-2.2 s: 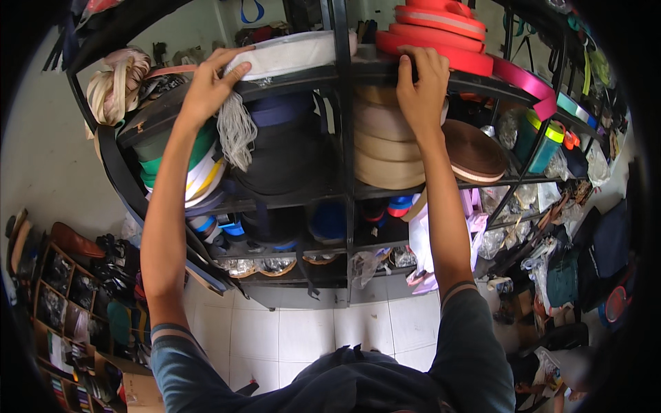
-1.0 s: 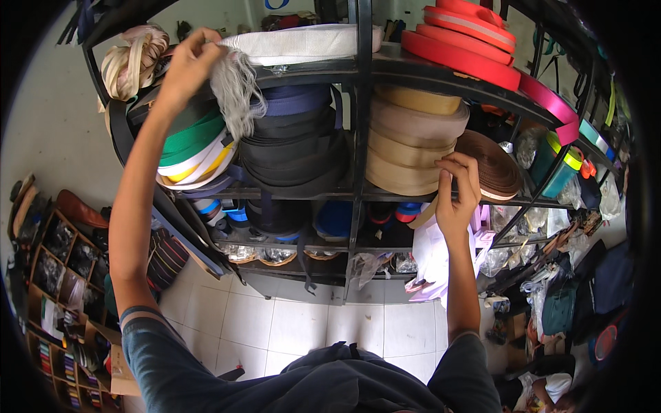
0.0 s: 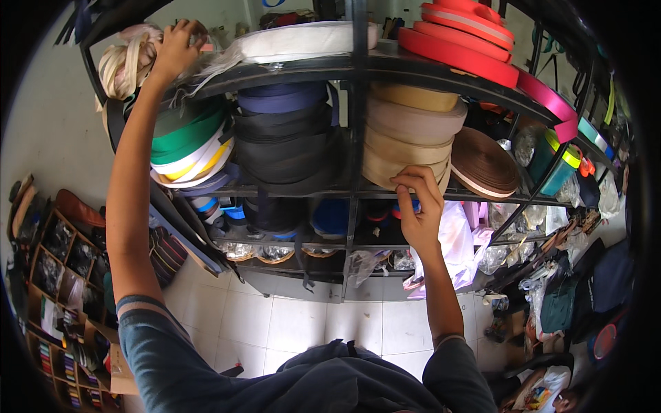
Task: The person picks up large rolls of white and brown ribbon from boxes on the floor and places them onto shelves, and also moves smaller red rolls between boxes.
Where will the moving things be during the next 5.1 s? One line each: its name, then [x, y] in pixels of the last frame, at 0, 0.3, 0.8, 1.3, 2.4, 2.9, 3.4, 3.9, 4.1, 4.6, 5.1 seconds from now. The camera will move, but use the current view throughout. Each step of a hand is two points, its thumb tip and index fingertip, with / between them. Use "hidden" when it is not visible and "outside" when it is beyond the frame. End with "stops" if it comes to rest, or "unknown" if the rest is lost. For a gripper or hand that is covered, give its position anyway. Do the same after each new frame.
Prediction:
large white webbing roll: hidden hidden [181, 396] [181, 396] [181, 396] [181, 396] [181, 396] [181, 396] [181, 396] [181, 396] [197, 396]
left hand: [202, 39]/[202, 30] [129, 96]/[128, 88] [189, 284]/[202, 294] [177, 333]/[203, 308] unknown
right hand: [404, 187]/[398, 182] [365, 196]/[358, 190] [292, 258]/[286, 250] [281, 314]/[265, 307] unknown

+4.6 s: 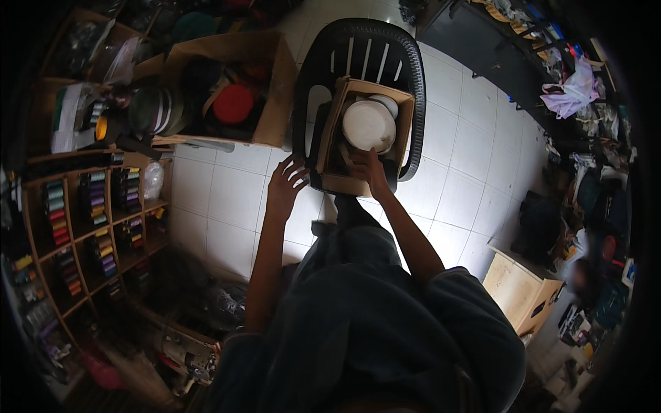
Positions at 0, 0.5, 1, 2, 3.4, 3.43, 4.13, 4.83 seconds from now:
large white webbing roll: [369, 126] [366, 132] [368, 127] [409, 179] [557, 145] [559, 142] [590, 65] hidden
left hand: [280, 166]/[293, 158] [313, 154]/[323, 155] [314, 156]/[321, 156] [382, 173]/[374, 153] [564, 144]/[554, 124] [565, 140]/[555, 121] unknown
right hand: [372, 149]/[355, 152] [371, 147]/[369, 155] [372, 137]/[380, 138] [428, 214]/[430, 193] [578, 176]/[564, 164] [578, 172]/[565, 162] unknown

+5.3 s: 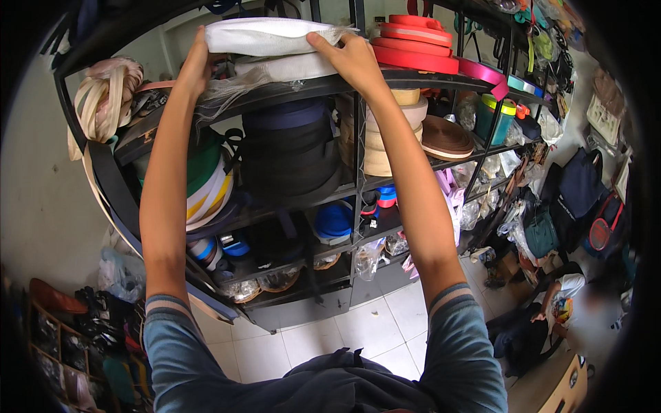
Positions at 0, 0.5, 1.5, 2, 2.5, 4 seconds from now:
large white webbing roll: [271, 36] [294, 47] [332, 56] hidden hidden hidden
left hand: [203, 27]/[225, 32] [244, 41]/[230, 48] [333, 63]/[326, 40] [315, 148]/[309, 125] outside unknown
right hand: [309, 37]/[331, 42] [339, 36]/[371, 32] [410, 116]/[405, 126] [380, 191]/[372, 205] outside unknown

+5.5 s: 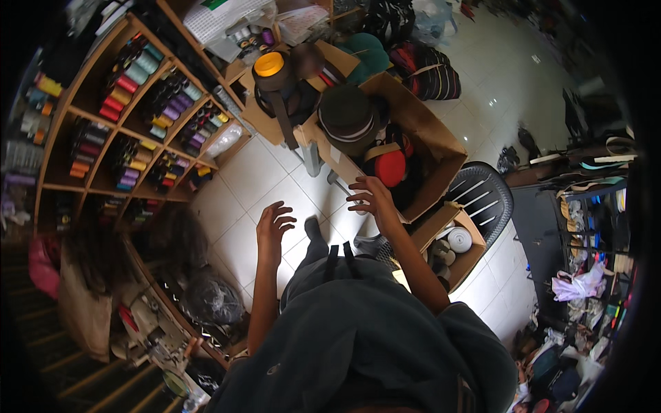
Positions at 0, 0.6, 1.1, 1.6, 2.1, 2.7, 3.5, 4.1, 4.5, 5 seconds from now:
larger red webbing roll: [389, 167] [389, 167] [389, 167] [389, 167] [389, 167] [380, 177] [404, 133] [394, 149] [398, 149] [415, 137]
small red roll with grey stripe: hidden hidden hidden hidden hidden hidden hidden hidden [410, 161] [440, 145]
left hand: [271, 208]/[283, 203] [327, 99]/[319, 100] [324, 107]/[319, 110] [329, 113]/[327, 114] [336, 100]/[335, 84] [395, 122]/[398, 121] [407, 129]/[400, 125] [396, 142]/[387, 138] [401, 144]/[392, 141] [408, 124]/[405, 129]
right hand: [371, 179]/[358, 179] [370, 125]/[383, 126] [345, 127]/[369, 123] [347, 125]/[368, 125] [390, 132]/[384, 133] [384, 181]/[393, 169] [417, 158]/[413, 156] [395, 156]/[400, 158] [406, 158]/[415, 169] [428, 148]/[445, 143]

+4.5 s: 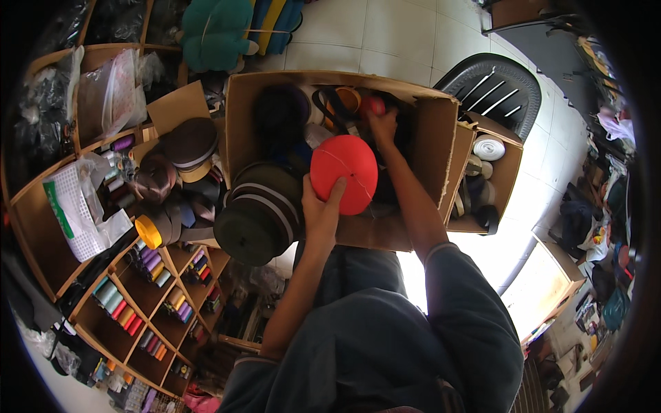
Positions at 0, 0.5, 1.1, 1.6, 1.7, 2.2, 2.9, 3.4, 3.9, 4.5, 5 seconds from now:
larger red webbing roll: [344, 174] [353, 165] [295, 176] [141, 244] [147, 258] [234, 242] [342, 229] [326, 218] [316, 213] [325, 220] [340, 224]
small red roll with grey stripe: [374, 107] [400, 174] [234, 232] [147, 264] [151, 277] [273, 249] [363, 254] [354, 236] [346, 229] [351, 240] [361, 242]
small dark brown ribbon roll: [154, 178] [154, 178] [154, 178] [154, 178] [154, 178] [154, 178] [156, 175] [134, 191] [149, 225] [143, 230] [143, 230]
brown webbing roll with white stripe: [192, 144] [192, 144] [192, 144] [192, 144] [192, 144] [192, 144] [192, 144] [192, 144] [192, 144] [196, 142] [201, 133]
left hand: [342, 179]/[328, 171] [327, 159]/[332, 146] [258, 197]/[249, 155] [129, 289]/[128, 252] [136, 299]/[134, 266] [228, 248]/[205, 209] [179, 185]/[162, 140] [151, 201]/[128, 161] [163, 239]/[141, 199] [208, 154]/[204, 123] [208, 146]/[205, 125]
right hand: [367, 110]/[386, 109] [381, 193]/[406, 169] [377, 237]/[365, 196] [418, 165]/[404, 162] [388, 171]/[371, 164] [290, 253]/[294, 171] [386, 271]/[378, 227] [377, 251]/[358, 213] [365, 242]/[345, 202] [376, 254]/[355, 215] [385, 254]/[369, 214]

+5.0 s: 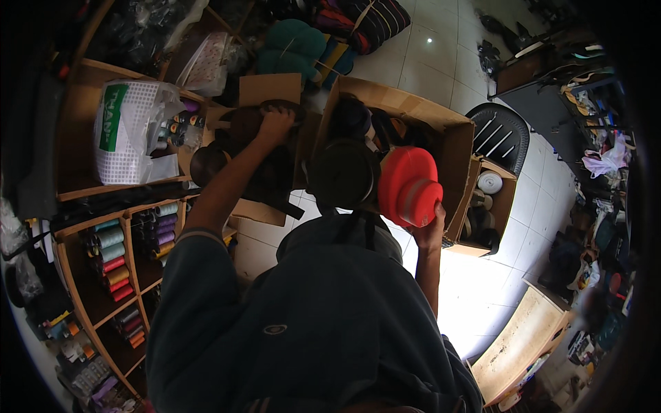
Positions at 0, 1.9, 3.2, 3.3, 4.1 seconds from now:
larger red webbing roll: [407, 184] [447, 188] [461, 188] [456, 185] [439, 190]
small red roll with grey stripe: [419, 201] [456, 207] [474, 205] [469, 203] [453, 208]
brown webbing roll with white stripe: [281, 116] [385, 106] hidden hidden hidden
left hand: [283, 129]/[288, 110] [376, 113]/[371, 91] [279, 101]/[270, 79] [261, 119]/[254, 96] [254, 128]/[254, 94]
right hand: [441, 202]/[423, 184] [474, 215]/[456, 193] [487, 210]/[470, 191] [484, 207]/[467, 188] [469, 211]/[449, 193]

